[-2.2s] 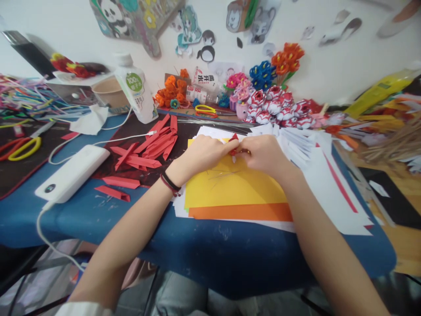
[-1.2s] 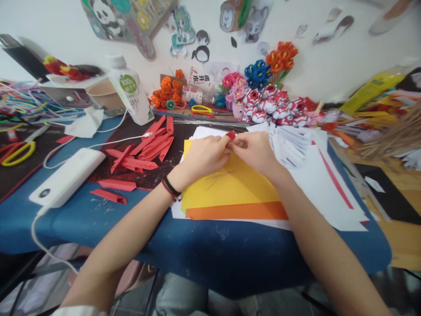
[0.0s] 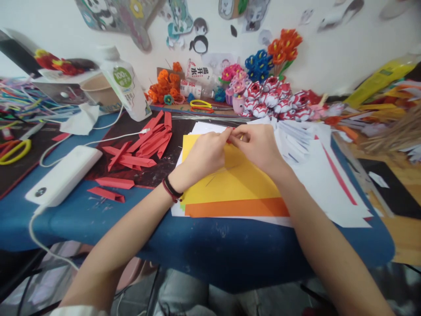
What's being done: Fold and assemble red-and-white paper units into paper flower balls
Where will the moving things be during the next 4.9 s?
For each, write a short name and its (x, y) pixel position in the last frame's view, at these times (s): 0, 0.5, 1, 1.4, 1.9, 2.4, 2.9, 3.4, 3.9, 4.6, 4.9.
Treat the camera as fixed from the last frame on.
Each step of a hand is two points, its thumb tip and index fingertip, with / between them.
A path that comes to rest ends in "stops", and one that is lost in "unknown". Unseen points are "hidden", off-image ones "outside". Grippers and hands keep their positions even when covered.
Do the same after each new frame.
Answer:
red-and-white paper flower: (230, 135) (233, 137) (234, 136) (235, 131) (233, 120) (231, 124) (230, 122) (228, 121) (222, 121) (230, 118) (221, 123)
left hand: (217, 147)/(229, 134) (218, 149)/(232, 135) (218, 149)/(234, 138) (218, 144)/(234, 124) (220, 131)/(223, 117) (226, 134)/(224, 120) (229, 133)/(223, 117) (231, 130)/(222, 116) (228, 127)/(220, 118) (231, 127)/(224, 112) (223, 125)/(220, 130)
right hand: (230, 136)/(228, 143) (236, 134)/(234, 140) (239, 131)/(238, 137) (237, 128)/(240, 114) (235, 132)/(239, 112) (236, 129)/(232, 111) (237, 128)/(235, 103) (234, 131)/(231, 108) (234, 131)/(222, 107) (242, 120)/(240, 108) (230, 130)/(231, 120)

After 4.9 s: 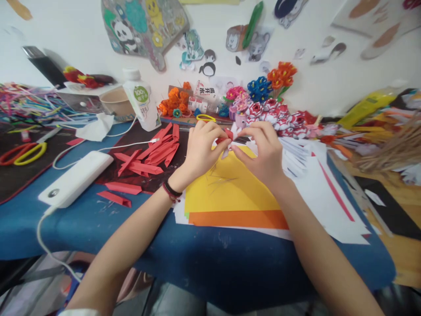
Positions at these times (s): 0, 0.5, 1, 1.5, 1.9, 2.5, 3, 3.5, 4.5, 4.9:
red-and-white paper flower: (227, 138) (225, 149) (226, 148) (225, 147) (229, 144) (229, 141) (230, 142) (227, 145) (227, 143) (242, 133)
left hand: (229, 140)/(226, 144) (226, 144)/(226, 151) (221, 143)/(223, 149) (225, 143)/(224, 149) (229, 147)/(226, 148) (231, 145)/(225, 150) (229, 145)/(226, 152) unknown
right hand: (235, 144)/(236, 136) (232, 150)/(235, 159) (232, 151)/(236, 163) (229, 153)/(235, 165) (227, 156)/(232, 163) (227, 156)/(230, 164) (226, 158)/(229, 166) (223, 161)/(227, 168) (223, 161)/(228, 168) (241, 146)/(242, 154)

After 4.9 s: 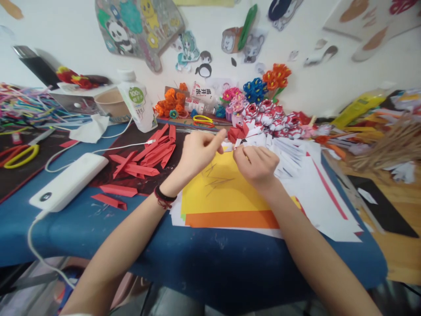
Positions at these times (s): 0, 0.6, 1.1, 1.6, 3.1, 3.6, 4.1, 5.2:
red-and-white paper flower: (237, 134) (227, 128) (232, 132) (230, 132) (230, 131) (229, 132) (226, 135) (224, 131)
left hand: (228, 131)/(221, 153) (218, 144)/(218, 147) (221, 145)/(218, 153) (218, 142)/(216, 150) (218, 144)/(217, 150) (225, 145)/(222, 149) (222, 141)/(216, 145) (220, 140)/(217, 147)
right hand: (236, 147)/(237, 155) (238, 142)/(235, 137) (235, 139)/(234, 141) (239, 135)/(244, 135) (238, 140)/(236, 145) (240, 138)/(236, 141) (234, 142)/(232, 147) (231, 145)/(225, 148)

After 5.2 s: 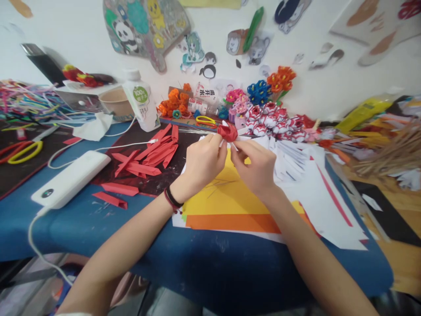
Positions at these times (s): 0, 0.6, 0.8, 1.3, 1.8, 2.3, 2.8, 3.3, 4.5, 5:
left hand: (223, 142)/(220, 149) (225, 142)/(222, 149) (225, 144)/(222, 152) (229, 147)/(226, 155) (229, 137)/(224, 142) (231, 139)/(221, 140) (226, 136)/(218, 142) (229, 140)/(221, 145) (237, 141)/(225, 145) (232, 140)/(225, 145)
right hand: (234, 146)/(229, 150) (237, 145)/(230, 147) (243, 139)/(238, 147) (243, 140)/(239, 148) (240, 142)/(237, 142) (237, 145)/(235, 151) stops

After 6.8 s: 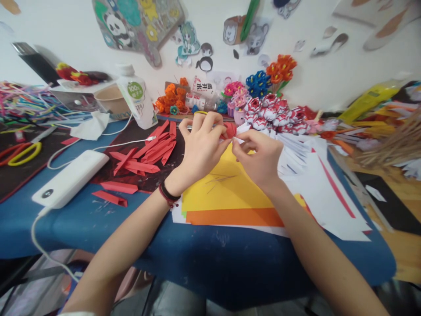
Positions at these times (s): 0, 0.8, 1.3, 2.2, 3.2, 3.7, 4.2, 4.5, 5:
red-and-white paper flower: (230, 131) (228, 131) (233, 126) (232, 130) (235, 116) (233, 123) (230, 131) stops
left hand: (231, 138)/(224, 138) (234, 135)/(222, 129) (224, 134)/(212, 141) (228, 142)/(223, 151) (232, 140)/(230, 138) (229, 134)/(224, 117) (221, 140)/(225, 125) (219, 138)/(226, 124) (217, 141)/(226, 126)
right hand: (237, 141)/(236, 147) (238, 139)/(238, 144) (240, 134)/(243, 140) (241, 136)/(243, 149) (231, 145)/(245, 133) (238, 134)/(241, 132) (240, 139)/(234, 130) stops

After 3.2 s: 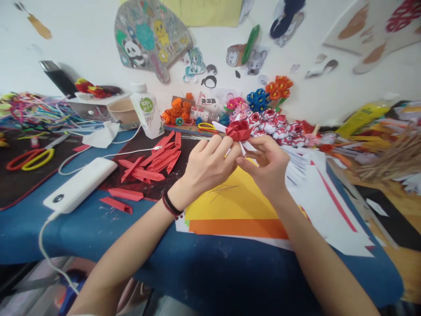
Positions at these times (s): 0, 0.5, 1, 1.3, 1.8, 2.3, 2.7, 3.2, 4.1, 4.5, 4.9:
red-and-white paper flower: (238, 132) (236, 137) (233, 144) (232, 144) (233, 144) (221, 155) (219, 160) (220, 158) (227, 151) (226, 157) (228, 157)
left hand: (235, 153)/(233, 151) (232, 147)/(228, 131) (224, 151)/(228, 138) (223, 150)/(229, 137) (220, 152)/(229, 138) (228, 151)/(218, 140) (220, 156)/(216, 142) (220, 152)/(216, 139) (230, 156)/(223, 154) (226, 161)/(222, 160) (228, 162)/(222, 160)
right hand: (234, 157)/(247, 146) (241, 146)/(243, 145) (242, 151)/(237, 143) (241, 151)/(236, 142) (244, 150)/(237, 142) (232, 160)/(227, 156) (228, 162)/(226, 163) (231, 159)/(227, 160) (235, 154)/(230, 152) (234, 157)/(229, 156) (235, 157)/(229, 156)

